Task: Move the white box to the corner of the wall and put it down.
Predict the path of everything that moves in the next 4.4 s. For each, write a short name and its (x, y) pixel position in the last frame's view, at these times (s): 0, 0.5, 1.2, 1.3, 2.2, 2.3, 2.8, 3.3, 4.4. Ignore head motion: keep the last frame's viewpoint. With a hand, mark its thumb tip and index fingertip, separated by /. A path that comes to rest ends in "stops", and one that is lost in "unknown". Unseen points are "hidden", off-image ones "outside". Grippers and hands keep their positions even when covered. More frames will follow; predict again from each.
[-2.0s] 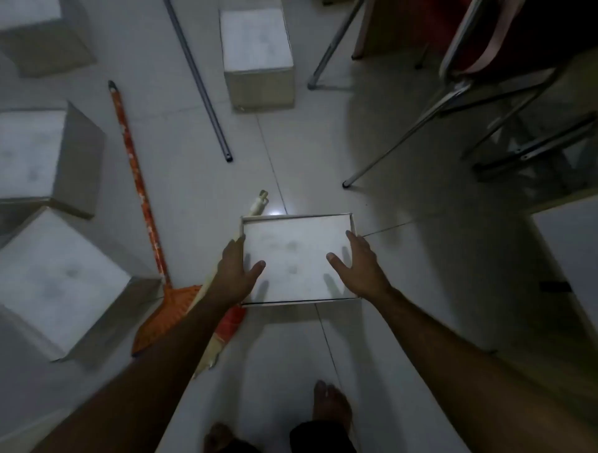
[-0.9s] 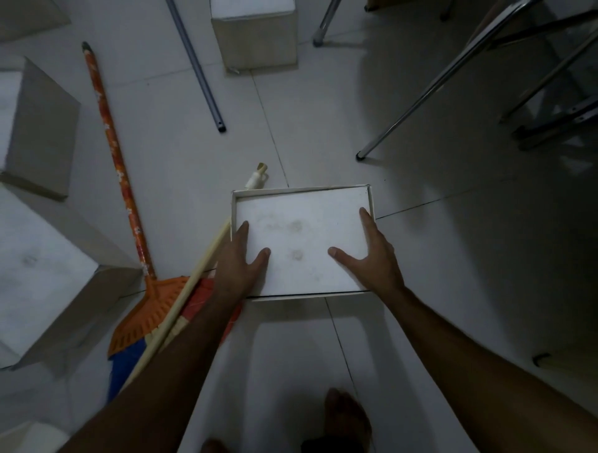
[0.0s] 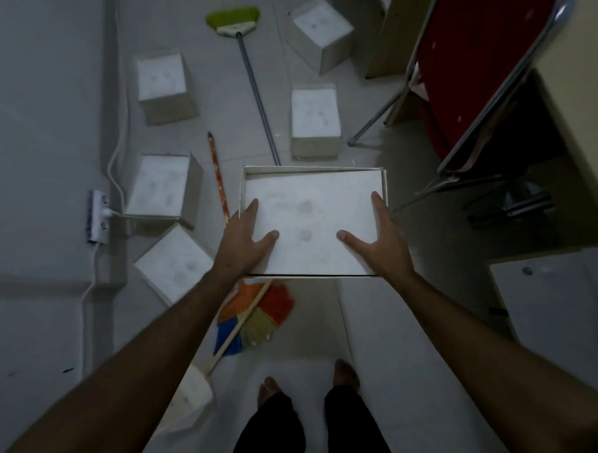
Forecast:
white cardboard box: (313, 222) (268, 124) outside outside outside outside outside outside outside
left hand: (276, 230)/(252, 199) (207, 135)/(166, 93) outside outside outside outside outside outside outside
right hand: (340, 232)/(375, 194) (315, 128)/(367, 75) outside outside outside outside outside outside outside

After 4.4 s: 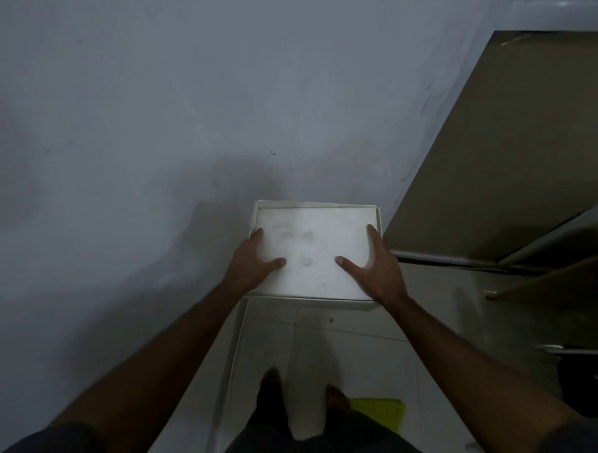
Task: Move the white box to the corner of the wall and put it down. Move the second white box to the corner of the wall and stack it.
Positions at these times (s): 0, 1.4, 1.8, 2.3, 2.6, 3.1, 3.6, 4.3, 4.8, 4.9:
white cardboard box: (315, 252) (298, 272) (299, 275) (298, 276) (297, 274) (286, 264) (284, 263) (290, 259) stops
left hand: (285, 259)/(257, 232) (284, 277)/(272, 262) (286, 282)/(274, 267) (301, 299)/(300, 281) (300, 296)/(300, 279) (288, 284)/(289, 269) (287, 284)/(288, 268) (296, 290)/(290, 267) (301, 277)/(294, 246) (305, 275)/(297, 243)
right hand: (338, 257)/(371, 226) (306, 278)/(322, 263) (307, 281)/(323, 267) (309, 289)/(322, 276) (304, 293)/(321, 274) (292, 283)/(309, 265) (291, 281)/(308, 263) (298, 286)/(317, 267) (314, 275)/(336, 253) (320, 278)/(344, 254)

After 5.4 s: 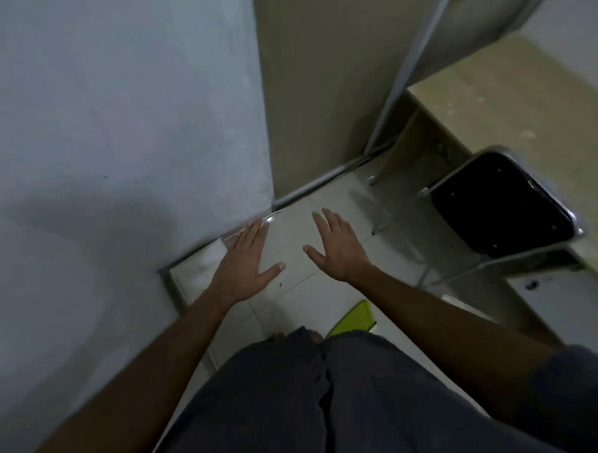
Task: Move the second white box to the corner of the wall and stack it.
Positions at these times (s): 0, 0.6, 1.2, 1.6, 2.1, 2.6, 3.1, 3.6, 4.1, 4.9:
white cardboard box: (462, 305) (462, 305) (462, 305) (462, 305) (462, 305) (462, 305) (462, 305) (457, 329) (461, 329) (537, 369)
left hand: (284, 262)/(262, 222) (392, 293)/(400, 246) (557, 407)/(564, 347) outside (581, 385)/(561, 343) (499, 354)/(489, 330) (455, 333)/(451, 313) (451, 332)/(444, 312) (452, 332)/(449, 311) (522, 365)/(519, 335)
right hand: (306, 244)/(317, 212) (429, 298)/(460, 282) outside outside outside (525, 370)/(540, 363) (480, 348)/(495, 342) (475, 344)/(492, 338) (476, 344)/(497, 339) (563, 395)/(592, 390)

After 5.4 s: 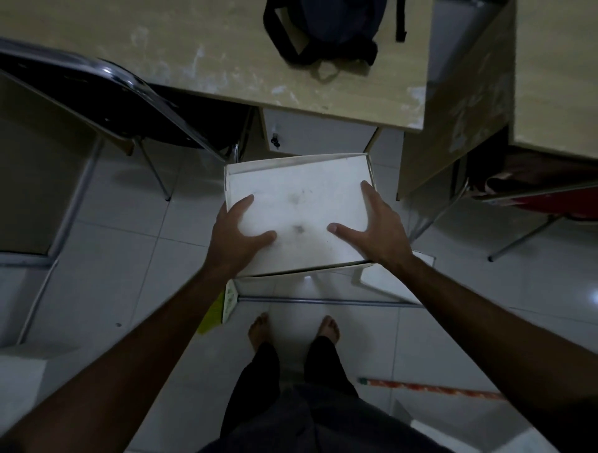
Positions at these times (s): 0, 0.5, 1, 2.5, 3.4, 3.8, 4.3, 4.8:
white cardboard box: (299, 216) (303, 213) (206, 249) outside outside outside (35, 420) (69, 407)
left hand: (274, 233)/(250, 197) (273, 237)/(242, 197) (185, 279)/(133, 246) outside outside outside (51, 429)/(23, 443) (80, 414)/(54, 427)
right hand: (331, 225)/(367, 182) (340, 222)/(378, 169) (254, 243)/(281, 167) outside outside outside (49, 403)/(41, 367) (81, 392)/(70, 362)

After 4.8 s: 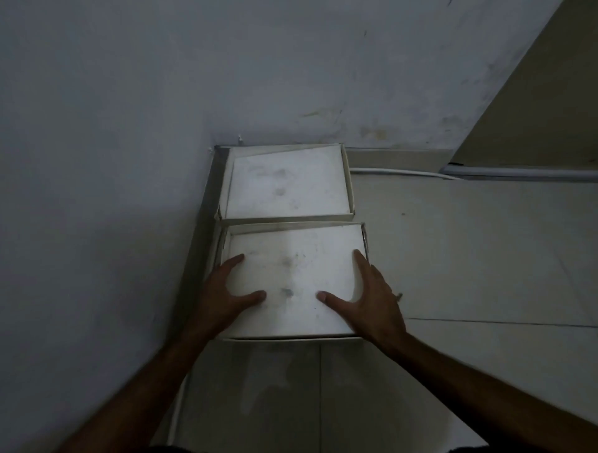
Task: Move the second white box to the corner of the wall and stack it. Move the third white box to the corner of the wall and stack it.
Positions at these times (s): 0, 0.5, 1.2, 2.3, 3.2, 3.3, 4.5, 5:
white cardboard box: (292, 281) (284, 278) (282, 276) (291, 223) (291, 223) (291, 223) hidden hidden
left hand: (265, 294)/(242, 255) (282, 301)/(262, 256) (290, 311)/(273, 275) (306, 309)/(269, 241) unknown
right hand: (320, 294)/(360, 250) (309, 285)/(350, 243) (305, 282)/(345, 240) (335, 293)/(373, 238) unknown

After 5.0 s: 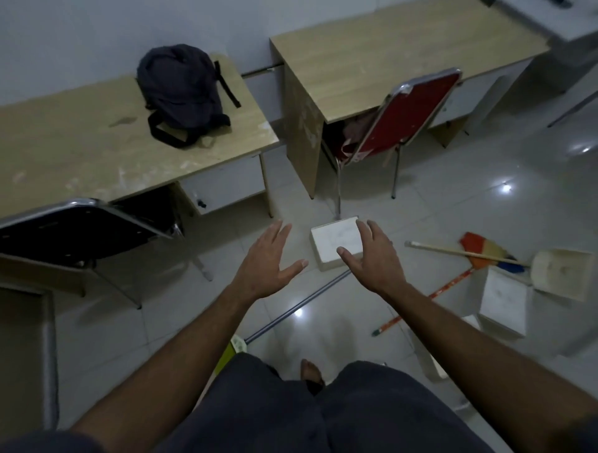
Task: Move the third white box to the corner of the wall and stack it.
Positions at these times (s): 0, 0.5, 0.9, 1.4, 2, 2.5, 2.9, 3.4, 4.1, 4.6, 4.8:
white cardboard box: (336, 241) (336, 241) (336, 241) (336, 241) (336, 241) (336, 241) (341, 239) (342, 234) (346, 195) (349, 167) (337, 164)
left hand: (306, 260)/(288, 223) (330, 200)/(315, 174) (346, 174)/(328, 157) (355, 185)/(334, 179) (342, 228)/(327, 222) (338, 242)/(322, 234) (336, 245)/(320, 236) (338, 239)/(320, 231) (341, 203)/(315, 196) (344, 176)/(307, 171) (333, 176)/(293, 172)
right hand: (340, 247)/(358, 225) (369, 198)/(387, 183) (381, 175)/(394, 162) (379, 183)/(382, 170) (364, 218)/(367, 207) (357, 237)/(359, 225) (353, 240)/(357, 225) (353, 235)/(360, 219) (362, 193)/(365, 172) (370, 159)/(367, 133) (360, 152)/(352, 124)

